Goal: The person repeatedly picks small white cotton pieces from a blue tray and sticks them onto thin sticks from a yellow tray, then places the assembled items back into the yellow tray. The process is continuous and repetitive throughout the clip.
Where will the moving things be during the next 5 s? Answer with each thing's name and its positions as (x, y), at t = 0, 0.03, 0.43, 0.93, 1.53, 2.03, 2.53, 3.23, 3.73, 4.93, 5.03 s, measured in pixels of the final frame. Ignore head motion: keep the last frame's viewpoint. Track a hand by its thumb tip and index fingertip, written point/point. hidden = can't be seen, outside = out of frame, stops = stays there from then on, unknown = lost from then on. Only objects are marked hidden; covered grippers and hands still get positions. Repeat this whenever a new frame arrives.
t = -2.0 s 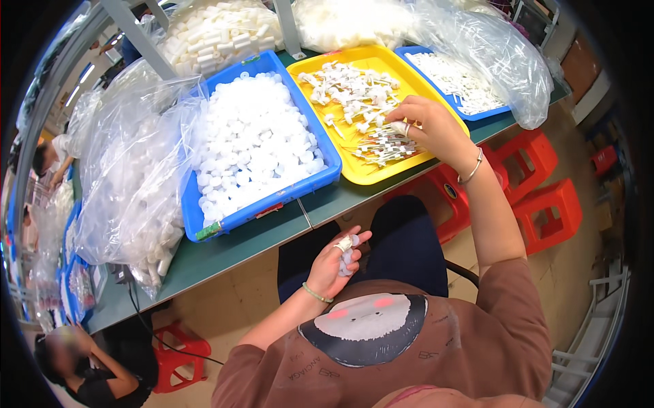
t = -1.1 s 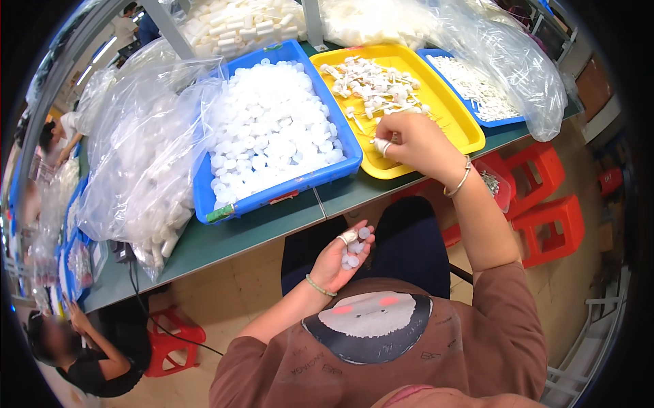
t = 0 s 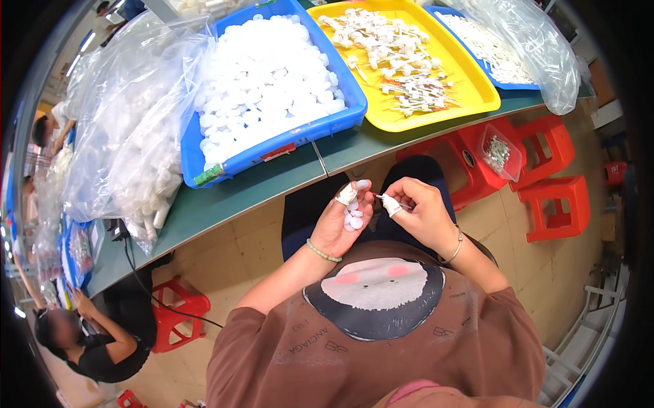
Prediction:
thin white stick with wires: (393, 201) (393, 200) (390, 190) (385, 191) (382, 190) (378, 190) (377, 194) (376, 191) (377, 189) (378, 195) (378, 194)
left hand: (347, 186)/(361, 184) (347, 187)/(361, 184) (354, 189)/(358, 175) (349, 188)/(356, 174) (357, 189)/(362, 177) (356, 189)/(361, 176) (363, 196)/(364, 178) (360, 190)/(367, 176) (363, 197)/(363, 175) (366, 199)/(372, 182) (369, 199)/(373, 183)
right hand: (390, 203)/(393, 196) (390, 203)/(392, 197) (389, 194)/(394, 186) (382, 196)/(381, 186) (378, 198)/(382, 185) (379, 195)/(381, 188) (378, 196)/(375, 198) (377, 193)/(373, 194) (379, 194)/(374, 194) (380, 197)/(375, 198) (384, 200)/(378, 203)

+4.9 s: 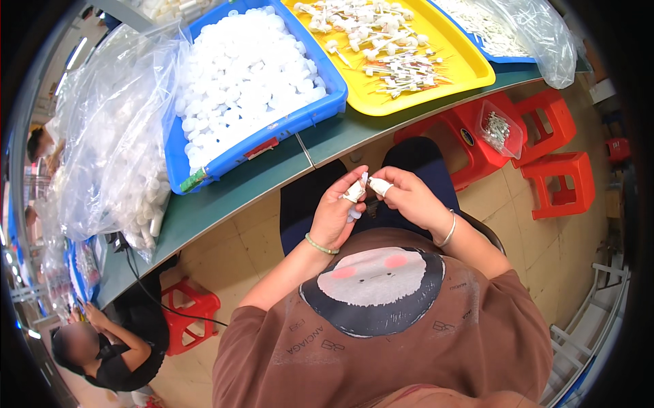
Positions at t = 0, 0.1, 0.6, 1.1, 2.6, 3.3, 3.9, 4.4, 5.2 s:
thin white stick with wires: (373, 183) (374, 182) (372, 185) (380, 187) (372, 171) (371, 177) (386, 161) hidden hidden
round white plastic cap: (364, 178) (365, 180) (365, 179) (364, 184) (353, 172) (357, 175) (373, 157) hidden hidden
small white sleeve tube: hidden hidden hidden (499, 49) (395, 168) (380, 177) (393, 163) hidden hidden
left hand: (361, 187)/(366, 169) (364, 187)/(367, 170) (360, 184)/(367, 175) (360, 188)/(364, 177) (347, 178)/(352, 162) (352, 184)/(353, 167) (358, 189)/(360, 163) (347, 182)/(356, 175) (350, 182)/(360, 176)
right hand: (375, 184)/(371, 185) (379, 187)/(373, 190) (377, 190)/(376, 184) (496, 46)/(492, 38) (406, 170)/(398, 158) (393, 182)/(384, 170) (396, 166)/(396, 155) (487, 34)/(479, 18) (471, 27)/(471, 22)

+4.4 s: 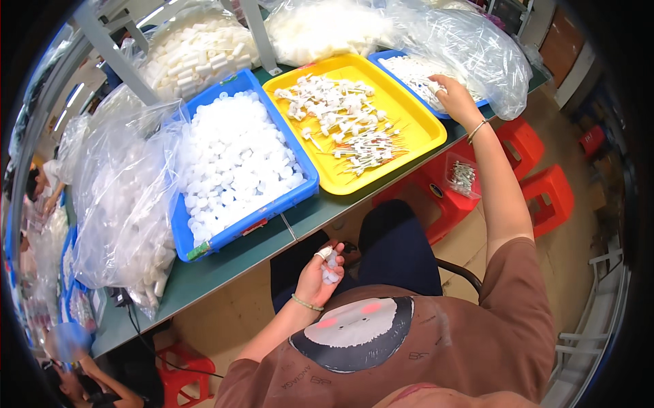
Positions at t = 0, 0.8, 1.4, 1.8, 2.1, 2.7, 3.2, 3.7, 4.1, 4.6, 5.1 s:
bunch of white sleeve tubes: hidden (423, 88) (406, 107) (403, 127) (405, 129) hidden hidden (406, 131) stops
thin white stick with wires: hidden hidden hidden hidden hidden (355, 148) (356, 121) (368, 245) (369, 237) (371, 232) (365, 250)
right hand: (438, 91)/(431, 76) (425, 87)/(425, 82) (396, 87)/(392, 89) (400, 109)/(403, 106) (415, 117)/(406, 109) (373, 145)/(365, 143) (375, 118)/(367, 111) (363, 251)/(362, 238) (362, 248)/(366, 236) (362, 244)/(366, 232) (356, 254)/(360, 243)

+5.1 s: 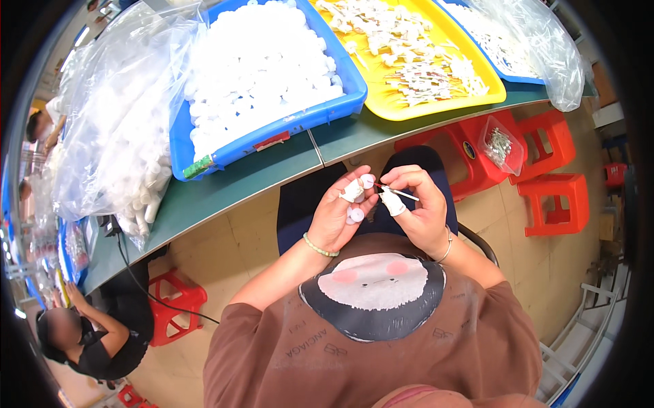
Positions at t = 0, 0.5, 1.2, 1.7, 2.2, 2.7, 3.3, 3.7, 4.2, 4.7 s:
thin white stick with wires: (401, 193) (403, 184) (381, 188) (378, 180) (378, 190) (378, 190) (375, 180) (376, 184) (373, 182) hidden
round white plastic cap: (367, 182) (369, 183) (365, 181) (367, 178) (361, 181) (361, 183) (352, 177) (356, 180) (362, 180) hidden
small white sleeve tube: hidden hidden hidden hidden hidden (463, 69) (395, 183) (388, 186) (379, 182) hidden
left hand: (356, 182)/(365, 171) (359, 185)/(367, 174) (358, 183)/(363, 173) (363, 182)/(369, 174) (354, 184)/(361, 175) (350, 184)/(359, 175) (340, 179)/(350, 168) (347, 182)/(352, 173) (355, 184)/(357, 170) (361, 185)/(375, 171)
right hand: (389, 196)/(397, 183) (387, 191)/(395, 181) (384, 194)/(384, 183) (378, 184)/(380, 183) (382, 205)/(387, 178) (469, 72)/(460, 64) (404, 192)/(400, 180) (401, 195)/(396, 181) (387, 193)/(391, 169) (422, 123)/(423, 110)

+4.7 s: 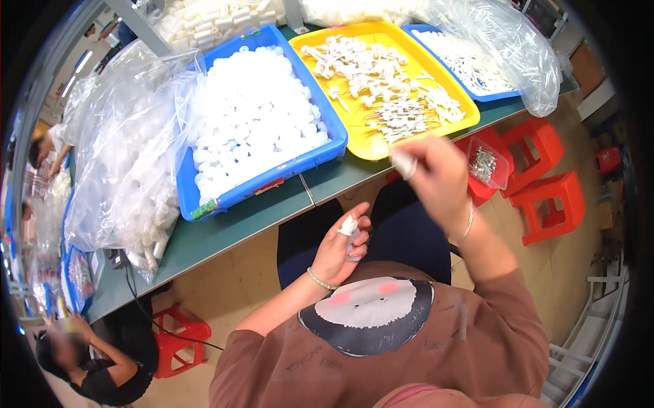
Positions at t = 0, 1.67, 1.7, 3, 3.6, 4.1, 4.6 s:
handful of white plastic caps: (353, 248) (348, 233) (348, 232) (347, 239) (346, 241) hidden hidden
right hand: (402, 158)/(402, 146) (381, 231)/(370, 215) (381, 231)/(370, 215) (381, 224)/(375, 216) (377, 221)/(373, 212) (369, 227)/(373, 216) (370, 229)/(372, 226)

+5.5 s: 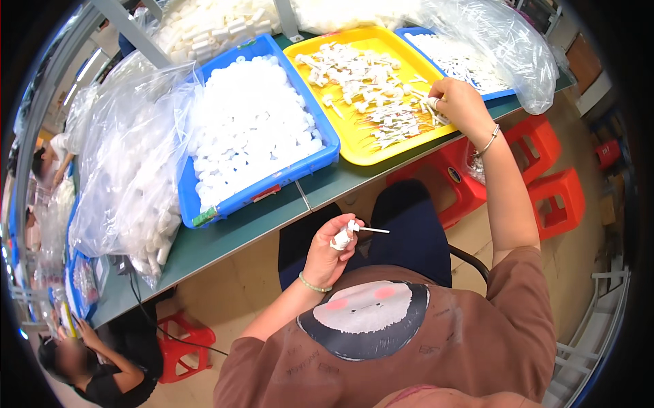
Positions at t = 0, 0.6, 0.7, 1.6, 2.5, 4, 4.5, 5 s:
small white sleeve tube: (430, 100) (385, 219) (381, 219) (368, 223) hidden hidden hidden hidden
thin white stick with wires: hidden hidden hidden hidden (388, 112) (382, 239) (369, 231) (377, 232)
left hand: (349, 233)/(352, 217) (338, 230)/(341, 211) (338, 230)/(339, 212) (351, 232)/(350, 214) (354, 229)/(360, 211) (360, 233)/(372, 227) (356, 225)/(371, 220) (362, 220)/(376, 214)
right hand: (439, 103)/(436, 98) (393, 223)/(385, 211) (387, 225)/(379, 213) (378, 230)/(370, 212) (402, 109)/(390, 102) (383, 247)/(382, 240) (373, 236)/(370, 231) (381, 239)/(377, 235)

